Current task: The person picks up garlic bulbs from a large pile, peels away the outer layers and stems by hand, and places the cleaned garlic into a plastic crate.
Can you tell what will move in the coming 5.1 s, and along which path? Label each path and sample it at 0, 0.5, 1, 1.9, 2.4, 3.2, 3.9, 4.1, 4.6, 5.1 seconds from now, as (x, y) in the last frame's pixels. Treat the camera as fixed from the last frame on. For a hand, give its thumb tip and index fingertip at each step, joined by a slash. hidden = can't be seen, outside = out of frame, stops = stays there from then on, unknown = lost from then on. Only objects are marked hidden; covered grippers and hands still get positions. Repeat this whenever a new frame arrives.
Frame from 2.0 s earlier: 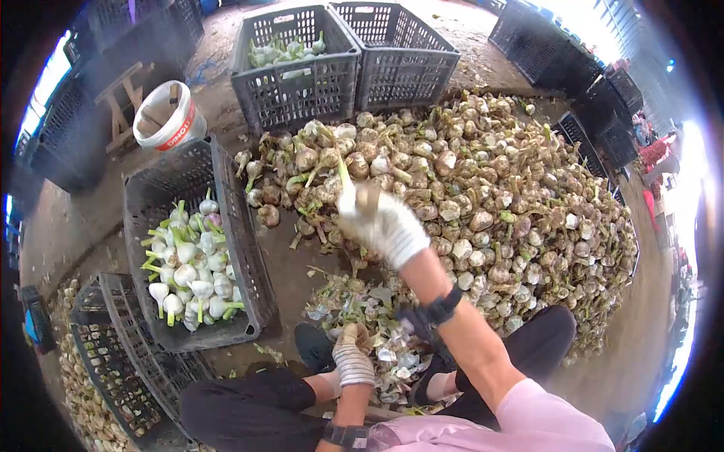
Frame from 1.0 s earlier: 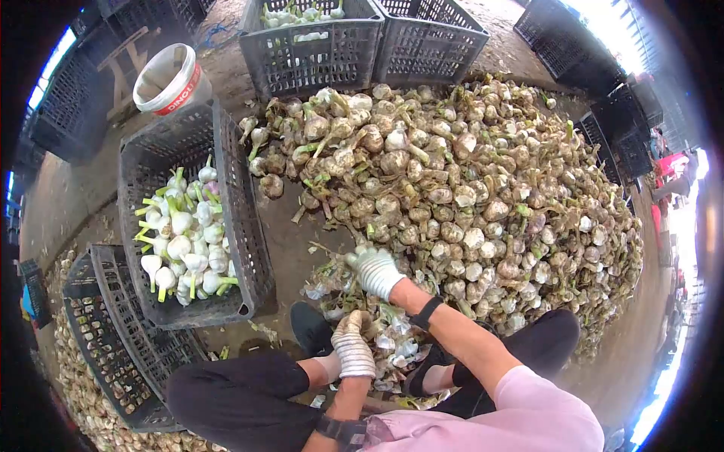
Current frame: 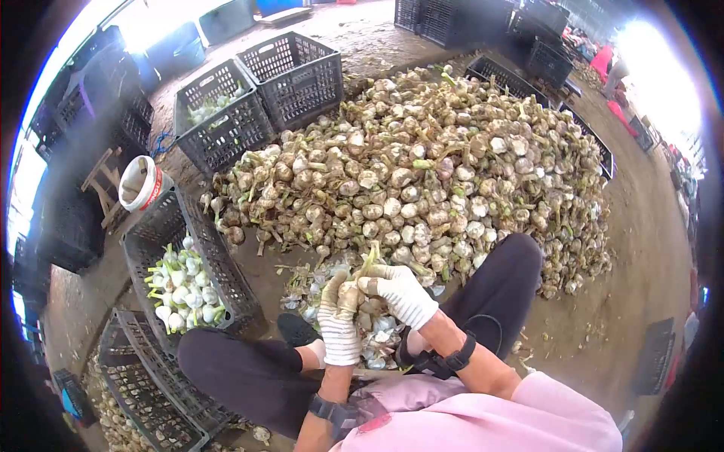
garlic bulb with stem: (352, 292) (364, 297) (361, 293) (351, 295) (354, 299) (350, 302) (341, 299) (354, 298) (347, 306) (332, 306)
left hand: (352, 288)/(346, 275) (356, 295)/(354, 282) (357, 294)/(355, 281) (354, 294)/(343, 283) (349, 290)/(352, 285) (340, 288)/(343, 289) (326, 289)/(331, 287) (344, 288)/(342, 288) (326, 288)/(337, 290) (303, 286)/(324, 286)
right hand: (364, 283)/(357, 278) (366, 287)/(360, 288) (380, 292)/(368, 278) (368, 300)/(361, 295) (367, 300)/(364, 294) (365, 296)/(360, 285) (363, 299)/(360, 278) (359, 301)/(356, 282) (367, 309)/(364, 303) (360, 324)/(356, 319)

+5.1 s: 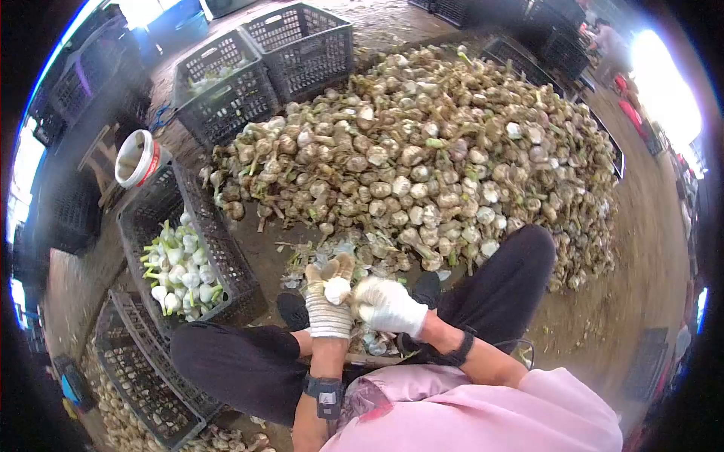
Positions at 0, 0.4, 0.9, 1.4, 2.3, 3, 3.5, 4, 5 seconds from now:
garlic bulb with stem: (337, 290) (344, 277) hidden hidden hidden hidden hidden hidden hidden
left hand: (307, 268)/(328, 269) (331, 268)/(341, 268) (321, 274)/(328, 277) (319, 274)/(320, 275) (373, 284)/(367, 268) (365, 278)/(357, 263) (359, 274)/(353, 261) (351, 270)/(358, 267) (369, 273)/(370, 266)
right hand: (366, 311)/(361, 305) (344, 279)/(338, 273) (273, 153)/(271, 145) (324, 238)/(323, 237) (388, 263)/(379, 263) (384, 267)/(374, 259) (388, 271)/(375, 259) (375, 276)/(368, 270) (388, 273)/(382, 266)

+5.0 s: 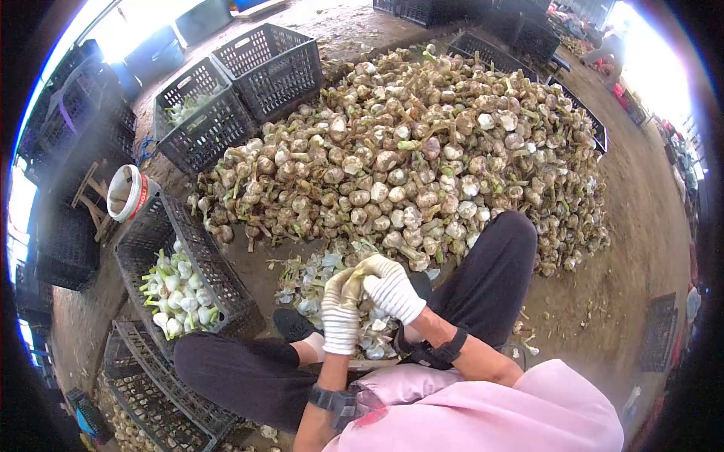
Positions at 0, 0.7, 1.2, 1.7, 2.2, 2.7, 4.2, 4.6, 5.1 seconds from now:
garlic bulb with stem: (355, 285) (347, 292) (340, 292) (342, 286) (333, 291) (329, 292) (321, 273) (330, 281) hidden
left hand: (348, 280)/(349, 273) (334, 281)/(347, 279) (332, 281)/(340, 274) (343, 276)/(338, 273) (307, 281)/(324, 282) (300, 275)/(321, 278) (301, 272)/(307, 277) (284, 283)/(291, 285) (294, 285)/(304, 290)
right hand: (368, 278)/(361, 272) (367, 261)/(362, 253) (347, 284)/(342, 274) (355, 287)/(349, 269) (361, 287)/(355, 277) (349, 299)/(335, 274) (323, 273)/(317, 262) (330, 282)/(324, 273) (240, 160)/(238, 151)

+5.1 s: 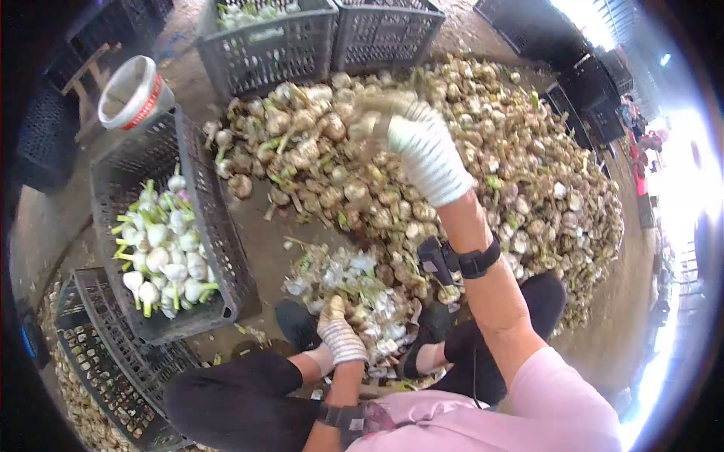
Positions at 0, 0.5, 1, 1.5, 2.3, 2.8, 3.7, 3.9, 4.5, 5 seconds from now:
garlic bulb with stem: hidden hidden hidden (450, 339) (441, 345) (439, 343) (428, 339) (421, 340) (438, 347) (430, 336)
left hand: (333, 296)/(342, 305) (337, 297)/(341, 302) (354, 299)/(360, 303) (446, 343)/(445, 321) (438, 341)/(441, 331) (433, 340)/(431, 324) (414, 324)/(421, 320) (412, 322)/(416, 320) (447, 343)/(435, 323) (424, 328)/(422, 317)
right hand: (373, 136)/(363, 115) (379, 283)/(379, 277) (409, 274)/(406, 268) (467, 336)/(453, 321) (455, 337)/(449, 333) (460, 339)/(446, 327) (450, 337)/(442, 330) (437, 337)/(431, 330) (442, 349)/(436, 341) (449, 334)/(440, 326)

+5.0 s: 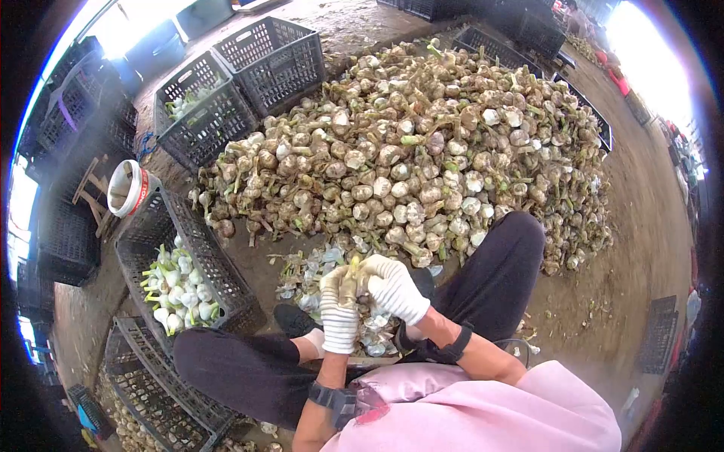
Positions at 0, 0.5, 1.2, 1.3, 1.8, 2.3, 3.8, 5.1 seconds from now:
garlic bulb with stem: (354, 284) (349, 287) (355, 298) (358, 301) (357, 301) (357, 301) (337, 280) (323, 282)
left hand: (341, 275)/(345, 270) (341, 282)/(348, 271) (354, 293)/(354, 281) (359, 295)/(356, 284) (357, 296)/(355, 285) (360, 300)/(357, 285) (325, 276)/(323, 272) (309, 273)/(316, 267)
right hand: (370, 277)/(360, 272) (384, 261)/(378, 248) (368, 279)/(359, 272) (369, 281)/(361, 273) (370, 277)/(361, 274) (373, 276)/(365, 277) (367, 279)/(366, 269) (332, 286)/(325, 275)

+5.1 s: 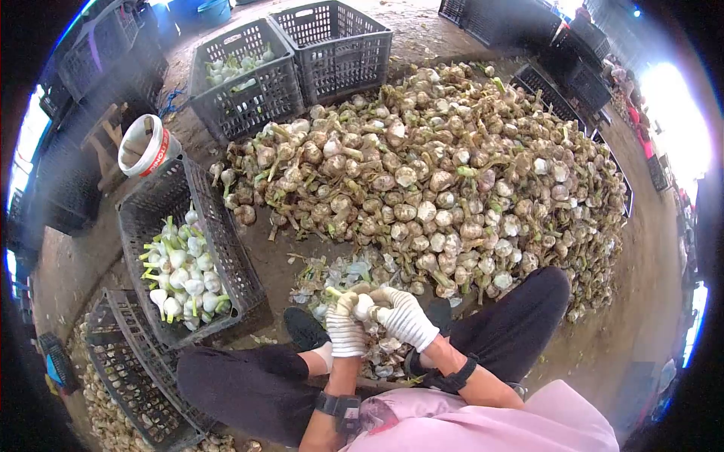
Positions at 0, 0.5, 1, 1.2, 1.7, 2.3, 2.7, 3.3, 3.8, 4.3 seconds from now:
garlic bulb with stem: (362, 305) (352, 304) (279, 107) (236, 64) hidden hidden hidden hidden hidden hidden
brown-skinned garlic bulb: hidden hidden hidden hidden hidden hidden (367, 306) (392, 319) stops
left hand: (350, 294)/(358, 288) (325, 283)/(344, 291) (337, 292)/(343, 295) (336, 292)/(341, 295) (343, 292)/(347, 293) (331, 298)/(338, 301) (343, 283)/(365, 283) (390, 315)/(379, 299) stops
right hand: (374, 312)/(366, 298) (365, 303)/(360, 283) (337, 147)/(332, 135) (393, 218)/(391, 213) (384, 320)/(382, 298) (381, 280)/(372, 271) (372, 306)/(361, 294) (412, 307)/(403, 296) (409, 299)/(398, 292) (410, 307)/(400, 301)

